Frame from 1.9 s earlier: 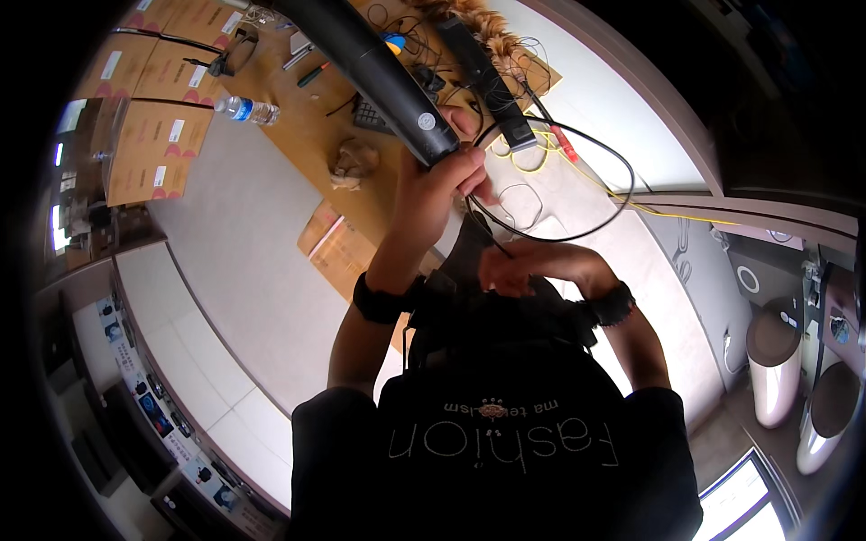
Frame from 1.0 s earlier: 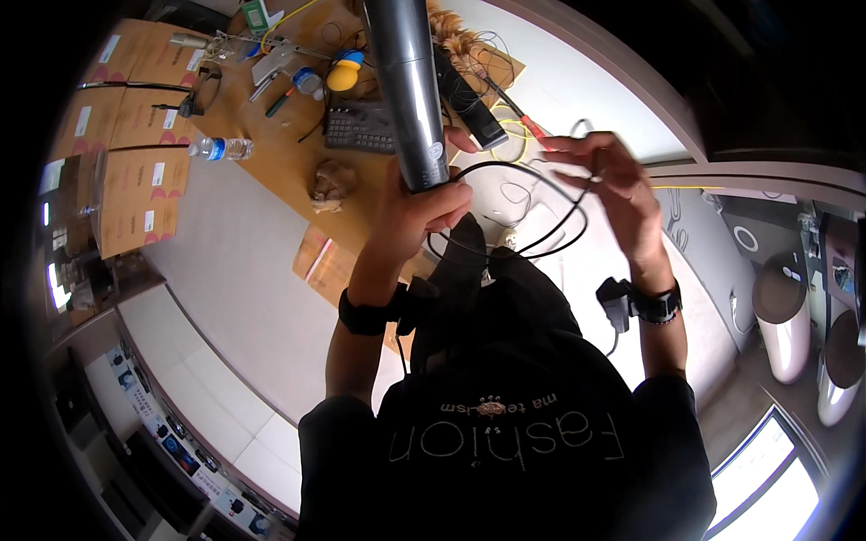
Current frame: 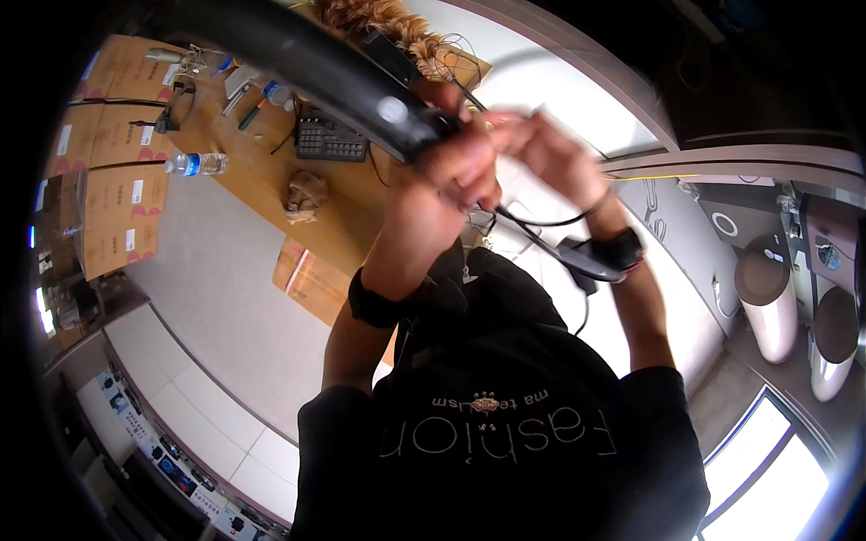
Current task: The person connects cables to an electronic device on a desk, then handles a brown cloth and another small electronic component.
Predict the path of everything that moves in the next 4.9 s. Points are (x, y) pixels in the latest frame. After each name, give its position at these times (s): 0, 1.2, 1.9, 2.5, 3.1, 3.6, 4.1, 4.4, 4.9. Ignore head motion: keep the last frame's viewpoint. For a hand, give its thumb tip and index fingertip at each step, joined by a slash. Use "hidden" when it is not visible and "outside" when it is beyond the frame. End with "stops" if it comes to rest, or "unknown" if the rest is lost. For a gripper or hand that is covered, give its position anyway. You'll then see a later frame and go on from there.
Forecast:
black handheld microphone with cable: (298, 54) (353, 61) (386, 67) (404, 58) (303, 45) (340, 44) (406, 25) (390, 17) (285, 42)
left hand: (476, 140)/(460, 96) (441, 154)/(438, 121) (471, 164)/(464, 152) (448, 193)/(447, 161) (365, 115)/(420, 103) (375, 130)/(425, 103) (424, 89)/(441, 100) (398, 51)/(445, 69) (305, 136)/(307, 102)
right hand: (546, 103)/(482, 114) (596, 133)/(518, 127) (599, 65)/(556, 91) (615, 52)/(603, 130) (568, 105)/(591, 146) (559, 132)/(593, 171) (506, 149)/(491, 153) (448, 223)/(437, 188) (618, 212)/(606, 205)

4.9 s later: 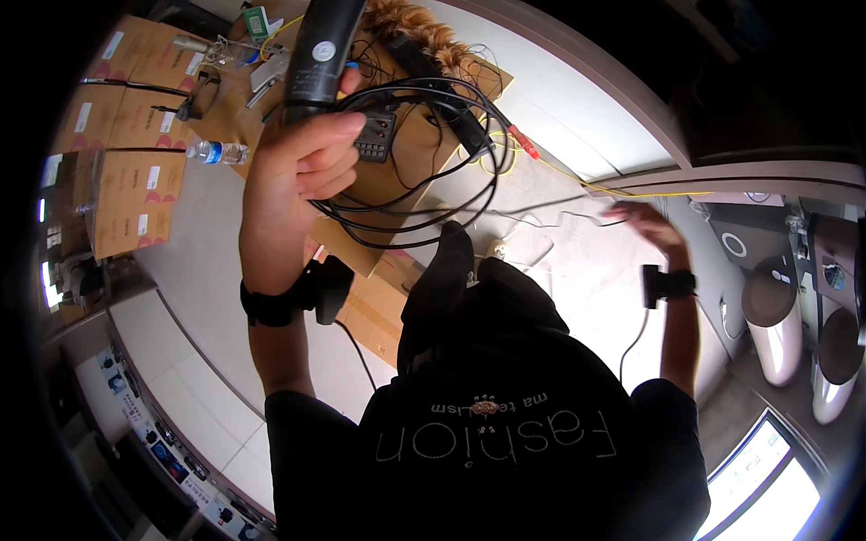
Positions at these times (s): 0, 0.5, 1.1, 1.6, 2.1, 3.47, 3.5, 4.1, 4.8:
black handheld microphone with cable: (327, 31) (436, 36) (342, 47) (365, 72) (383, 61) (257, 14) (262, 15) (275, 2) (281, 61)
left hand: (350, 113)/(352, 84) (440, 75)/(452, 93) (366, 101)/(373, 89) (353, 170)/(384, 140) (369, 188)/(391, 169) (366, 131)/(336, 92) (369, 127)/(336, 88) (357, 99)/(330, 75) (367, 159)/(344, 143)
right hand: (632, 223)/(620, 216) (619, 142)/(599, 122) (435, 259)/(417, 238) (513, 148)/(443, 159) (430, 140)/(408, 136) (467, 103)/(505, 160) (471, 101)/(514, 158) (480, 146)/(477, 178) (527, 138)/(484, 145)

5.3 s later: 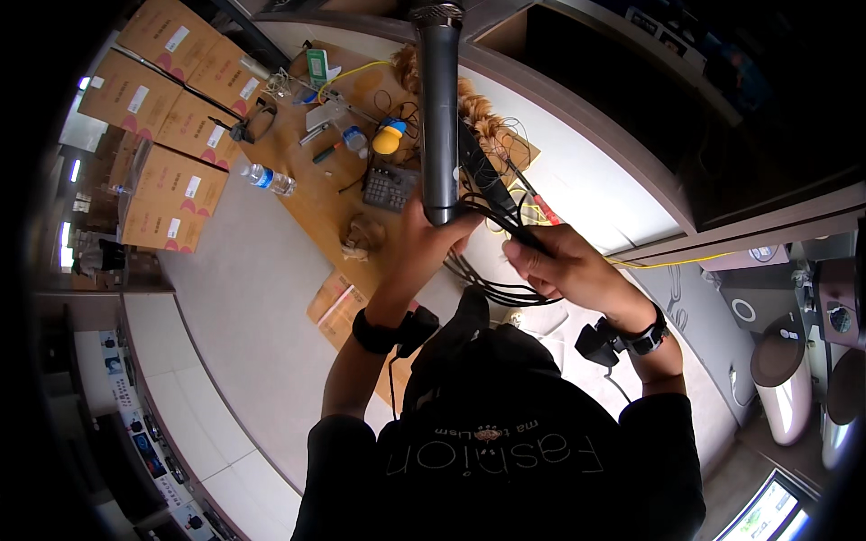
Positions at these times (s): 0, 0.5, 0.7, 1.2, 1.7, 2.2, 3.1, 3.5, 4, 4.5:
black handheld microphone with cable: (438, 108) (453, 100) (422, 98) (418, 90) (375, 94) (434, 105) (513, 125) (472, 108) (405, 94) (400, 105)
left hand: (478, 217)/(461, 185) (483, 211)/(472, 174) (458, 202)/(467, 157) (474, 177)/(464, 139) (440, 174)/(424, 148) (472, 210)/(460, 175) (515, 225)/(518, 203) (506, 203)/(496, 172) (471, 159)/(461, 136) (477, 172)/(456, 172)
right hand: (507, 248)/(526, 277) (536, 216)/(549, 254) (562, 174)/(572, 221) (572, 164)/(528, 167) (572, 238)/(567, 232) (543, 225)/(554, 172) (553, 236)/(531, 222) (593, 182)/(579, 160) (503, 294)/(481, 288) (521, 222)/(520, 200)

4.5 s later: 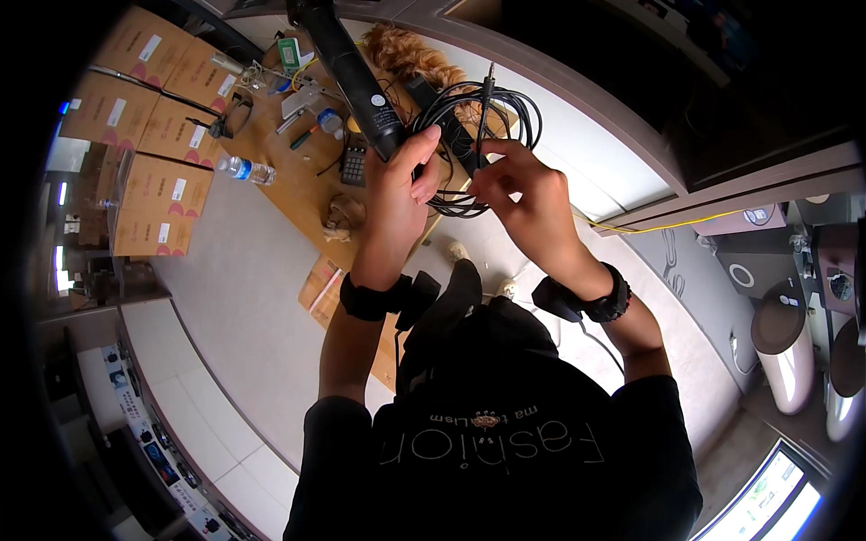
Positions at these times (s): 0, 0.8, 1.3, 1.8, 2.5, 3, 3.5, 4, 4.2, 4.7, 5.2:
black handheld microphone with cable: (350, 74) (341, 70) (322, 82) (332, 79) (341, 90) (316, 89) (346, 86) (317, 87) (311, 89) (321, 94) (298, 105)
left hand: (434, 132)/(413, 134) (425, 123)/(408, 102) (396, 124)/(383, 111) (399, 130)/(388, 114) (399, 139)/(391, 132) (385, 127)/(379, 135) (415, 140)/(396, 159) (381, 132)/(374, 129) (361, 130)/(365, 131) (348, 133)/(354, 141) (332, 142)/(338, 147)
right hand: (488, 180)/(486, 158) (496, 200)/(464, 190) (497, 188)/(478, 169) (544, 139)/(547, 107) (543, 151)/(549, 138) (510, 251)/(507, 243) (489, 176)/(478, 175) (499, 198)/(470, 182) (566, 155)/(547, 116) (493, 168)/(482, 160) (554, 135)/(536, 112)

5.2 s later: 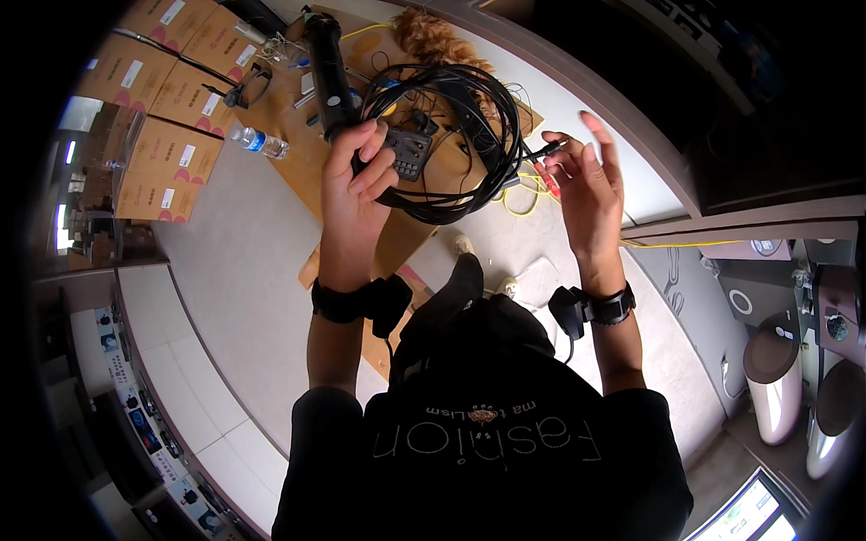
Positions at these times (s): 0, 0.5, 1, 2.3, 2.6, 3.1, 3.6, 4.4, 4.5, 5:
black handheld microphone with cable: (330, 78) (338, 138) (348, 217) (353, 213) (343, 281) (393, 352) (385, 345) stops
small grey audio mixer: (407, 149) (407, 149) (407, 149) (407, 149) (407, 149) (407, 149) (407, 149) (407, 149) (398, 157) (387, 175)
left hand: (363, 122)/(370, 128) (393, 190)/(389, 190) (390, 272)/(376, 267) (377, 264)/(367, 259) (386, 319)/(374, 321) (425, 375)/(413, 378) (416, 388)/(394, 386) (385, 165)/(375, 160) (377, 156)/(368, 154) (382, 149)/(372, 147)
right hand: (593, 146)/(576, 120) (478, 197)/(483, 175) (435, 264)/(449, 264) (408, 253)/(424, 254) (409, 306)/(419, 307) (442, 363)/(446, 364) (452, 322)/(448, 320) (455, 157)/(455, 151) (441, 148)/(443, 144) (429, 185)/(429, 184)

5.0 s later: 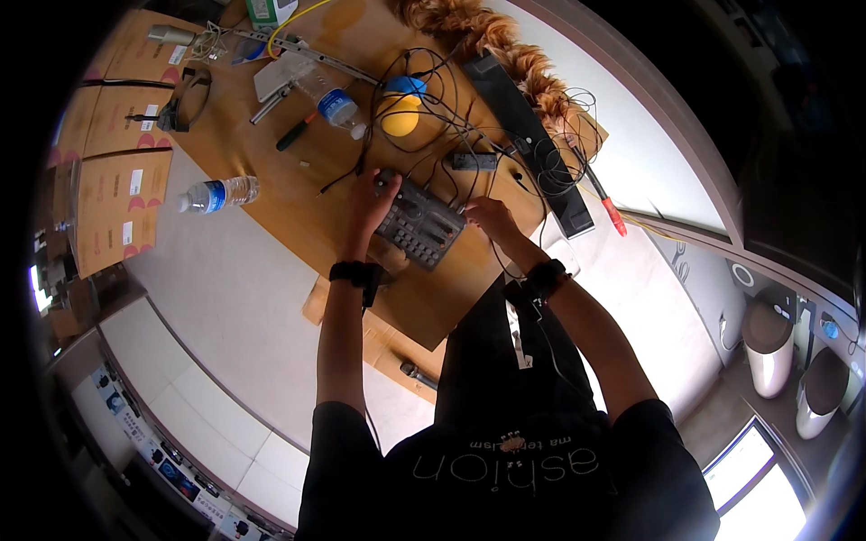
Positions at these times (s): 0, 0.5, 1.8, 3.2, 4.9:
small black electronic box: (472, 161) (472, 161) (455, 189) (471, 136) (521, 147)
left hand: (399, 178)/(379, 170) (431, 175)/(430, 161) (438, 195)/(432, 177) (436, 204)/(386, 172) (401, 269)/(370, 250)
right hand: (467, 217)/(465, 214) (468, 184)/(460, 186) (489, 193)/(488, 185) (433, 176)/(436, 176) (525, 184)/(518, 177)

